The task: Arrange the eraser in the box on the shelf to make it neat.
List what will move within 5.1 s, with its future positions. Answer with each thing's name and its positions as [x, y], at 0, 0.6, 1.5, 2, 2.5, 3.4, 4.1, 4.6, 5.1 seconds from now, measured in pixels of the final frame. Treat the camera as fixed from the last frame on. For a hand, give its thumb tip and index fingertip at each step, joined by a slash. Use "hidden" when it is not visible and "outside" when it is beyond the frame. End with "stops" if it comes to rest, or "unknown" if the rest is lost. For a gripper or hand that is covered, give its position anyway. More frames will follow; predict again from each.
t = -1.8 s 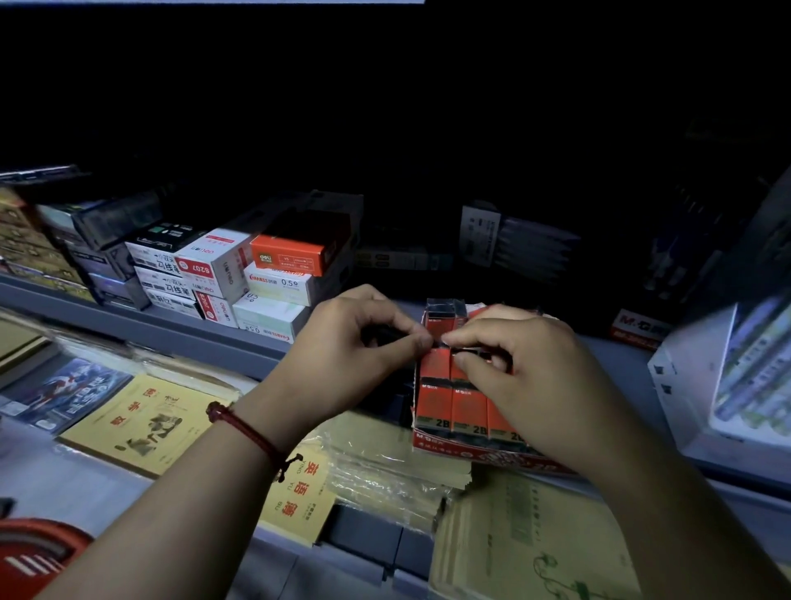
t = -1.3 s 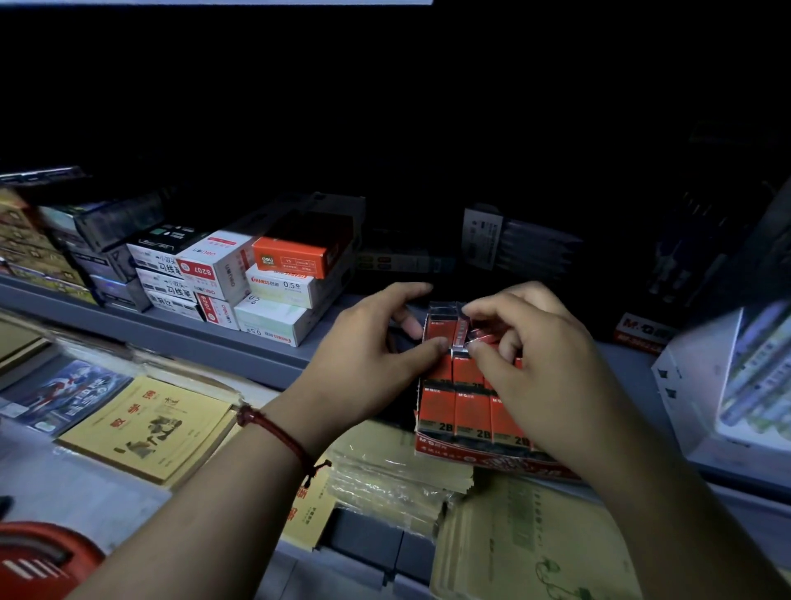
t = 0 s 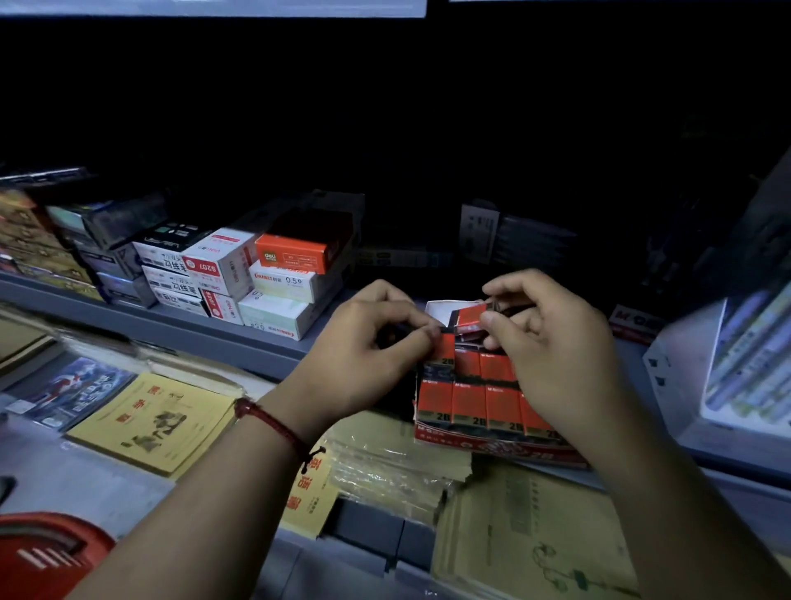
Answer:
red 2B eraser: [440, 353] [439, 352] [439, 352] [439, 352] [439, 352] [439, 352] [439, 356] [440, 338] [467, 299]
red 2B eraser: [470, 318] [455, 294] [433, 299] [442, 316] [440, 325] hidden hidden hidden [439, 327]
left hand: [431, 330]/[441, 337] [440, 289]/[448, 282] [421, 278]/[424, 278] [437, 300]/[447, 293] [423, 299]/[446, 312] [399, 322]/[427, 330] [419, 326]/[439, 325] [441, 365]/[439, 310] [407, 318]/[420, 292]
right hand: [486, 313]/[482, 292] [470, 290]/[454, 259] [478, 320]/[444, 310] [483, 312]/[464, 316] [485, 313]/[462, 318] [439, 332]/[440, 334] [443, 329]/[448, 332] [462, 315]/[446, 317] [479, 295]/[483, 275]

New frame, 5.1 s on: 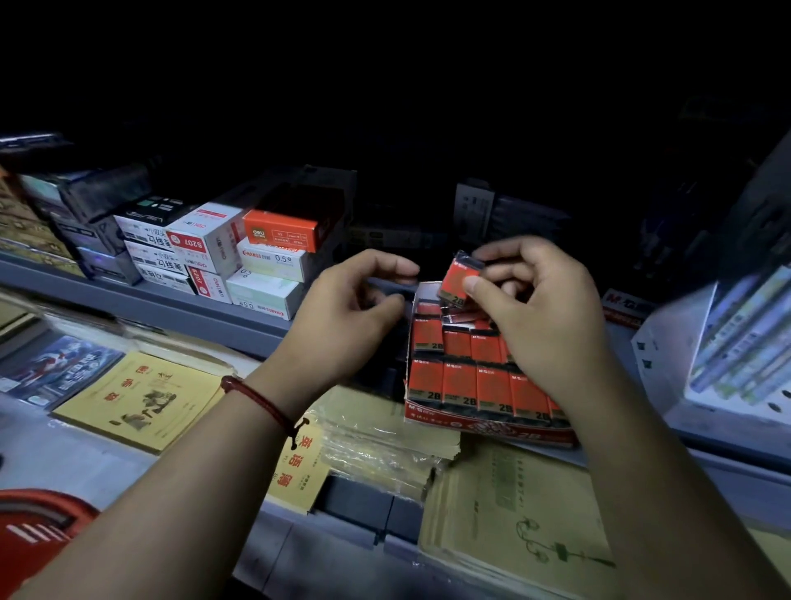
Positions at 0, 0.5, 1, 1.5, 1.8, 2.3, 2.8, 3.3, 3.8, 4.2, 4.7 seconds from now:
red 2B eraser: [460, 280] [432, 300] [432, 304] [431, 319] [425, 327] [411, 291] [438, 318] [426, 336] stops
red 2B eraser: hidden hidden hidden hidden hidden [468, 305] [473, 304] [467, 303] [467, 304] [465, 304] [468, 324]
left hand: [398, 298]/[413, 272] [429, 293]/[432, 266] [428, 288]/[431, 280] [428, 322]/[425, 315] [420, 315]/[416, 306] [388, 274]/[390, 272] [437, 312]/[445, 300] [415, 294]/[438, 300] [401, 290]/[423, 292] [409, 295]/[432, 298] [409, 291]/[429, 291]
right hand: [471, 276]/[477, 255] [456, 295]/[443, 282] [465, 294]/[444, 280] [473, 293]/[446, 297] [467, 289]/[443, 286] [499, 283]/[467, 280] [524, 289]/[487, 281] [472, 304]/[471, 279] [474, 306]/[470, 283] [467, 302]/[463, 277] [468, 328]/[460, 304]

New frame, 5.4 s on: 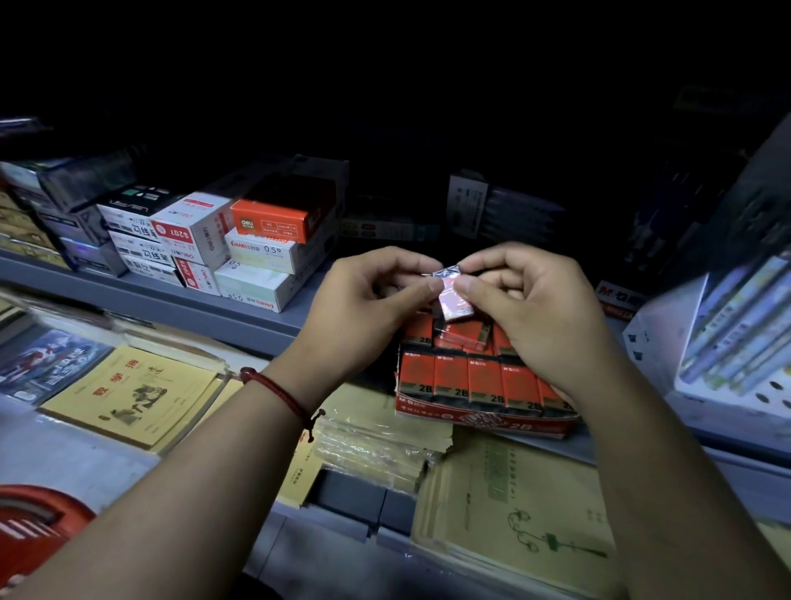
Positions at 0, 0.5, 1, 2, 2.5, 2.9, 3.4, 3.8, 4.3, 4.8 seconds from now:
red 2B eraser: [454, 294] [428, 277] [427, 285] [451, 305] hidden hidden hidden hidden hidden [449, 304]
red 2B eraser: hidden hidden hidden [484, 295] [477, 295] [461, 279] [456, 284] [451, 296] [447, 303] [480, 310]
left hand: [434, 283]/[437, 270] [411, 263]/[413, 257] [412, 268]/[414, 263] [443, 279]/[454, 273] [440, 280]/[451, 303] [442, 276]/[451, 260] [443, 282]/[454, 252] [439, 286]/[450, 265] [420, 277]/[449, 278] [444, 282]/[468, 282]
right hand: [457, 279]/[460, 267] [461, 291]/[465, 291] [455, 290]/[461, 288] [494, 274]/[495, 262] [492, 274]/[488, 267] [479, 258]/[477, 254] [471, 275]/[470, 256] [463, 288]/[464, 277] [458, 293]/[451, 292] [520, 259]/[511, 256]

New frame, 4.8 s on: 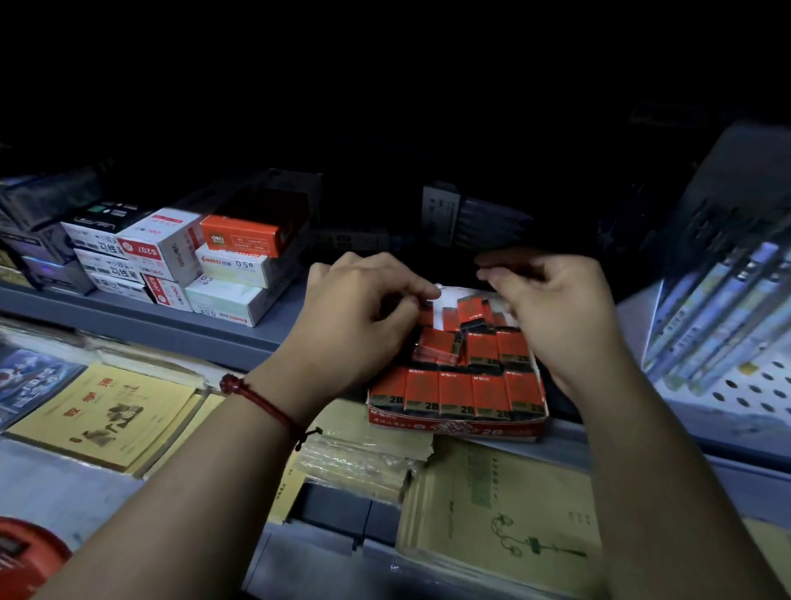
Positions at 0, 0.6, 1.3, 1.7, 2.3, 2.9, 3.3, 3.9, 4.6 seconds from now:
red 2B eraser: [450, 319] [450, 319] [450, 319] [450, 319] [446, 320] [443, 320] [456, 303] [437, 297] [445, 310]
red 2B eraser: [473, 310] [471, 308] [467, 292] [440, 279] [401, 304] hidden hidden hidden hidden
left hand: [415, 293]/[440, 293] [455, 309]/[469, 280] [458, 297]/[464, 285] [420, 264]/[415, 255] [403, 279]/[410, 268] [402, 279]/[420, 275] [411, 283]/[424, 277] [421, 276]/[425, 268] [394, 284]/[422, 269]
right hand: [490, 268]/[480, 266] [481, 307]/[476, 284] [478, 278]/[484, 270] [451, 278]/[453, 269] [462, 300]/[446, 293] [459, 309]/[437, 293] [462, 290]/[444, 258] [440, 290]/[453, 301] [453, 304]/[451, 290]

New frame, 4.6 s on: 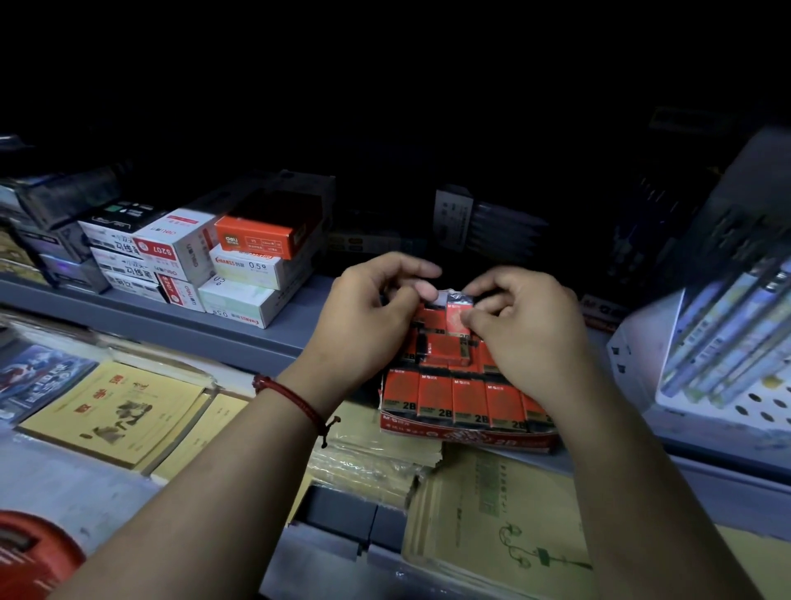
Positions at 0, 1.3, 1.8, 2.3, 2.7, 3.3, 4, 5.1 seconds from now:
red 2B eraser: [446, 349] [446, 349] [446, 349] [446, 349] [446, 349] [450, 307] [449, 308] [457, 319]
red 2B eraser: [459, 315] [485, 325] [482, 327] [482, 327] [482, 327] hidden hidden hidden
left hand: [405, 288]/[434, 273] [425, 299]/[454, 310] [424, 298]/[453, 311] [424, 301]/[453, 305] [385, 294]/[425, 281] [410, 281]/[439, 277] [436, 284]/[439, 283] [418, 292]/[424, 279]
right hand: [465, 309]/[462, 295] [485, 312]/[482, 294] [489, 316]/[488, 328] [494, 295]/[479, 315] [501, 296]/[476, 297] [457, 304]/[461, 303] [456, 295]/[455, 277] [469, 305]/[462, 297]

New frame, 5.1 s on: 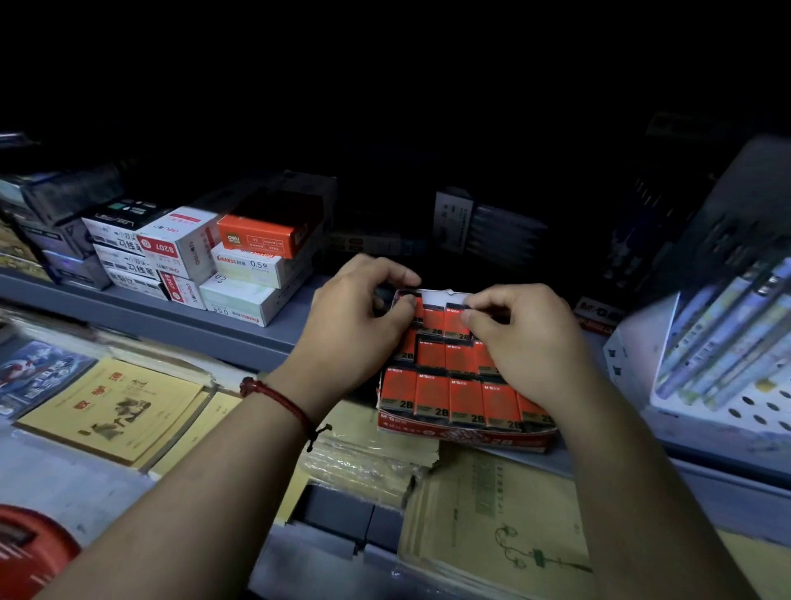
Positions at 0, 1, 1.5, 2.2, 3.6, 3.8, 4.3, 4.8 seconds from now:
red 2B eraser: [456, 320] [422, 310] [426, 304] [449, 296] [481, 325] [482, 326] hidden hidden
left hand: [417, 293]/[424, 280] [374, 298]/[412, 277] [403, 296]/[415, 283] [433, 291]/[427, 278] [418, 286]/[458, 275] [396, 298]/[428, 295] [381, 328]/[404, 323] [397, 313]/[407, 306]
right hand: [467, 306]/[461, 299] [446, 303]/[430, 295] [453, 297]/[441, 280] [464, 294]/[468, 278] [493, 310]/[481, 322] [489, 306]/[504, 345] [401, 336]/[400, 315] [414, 337]/[410, 321]

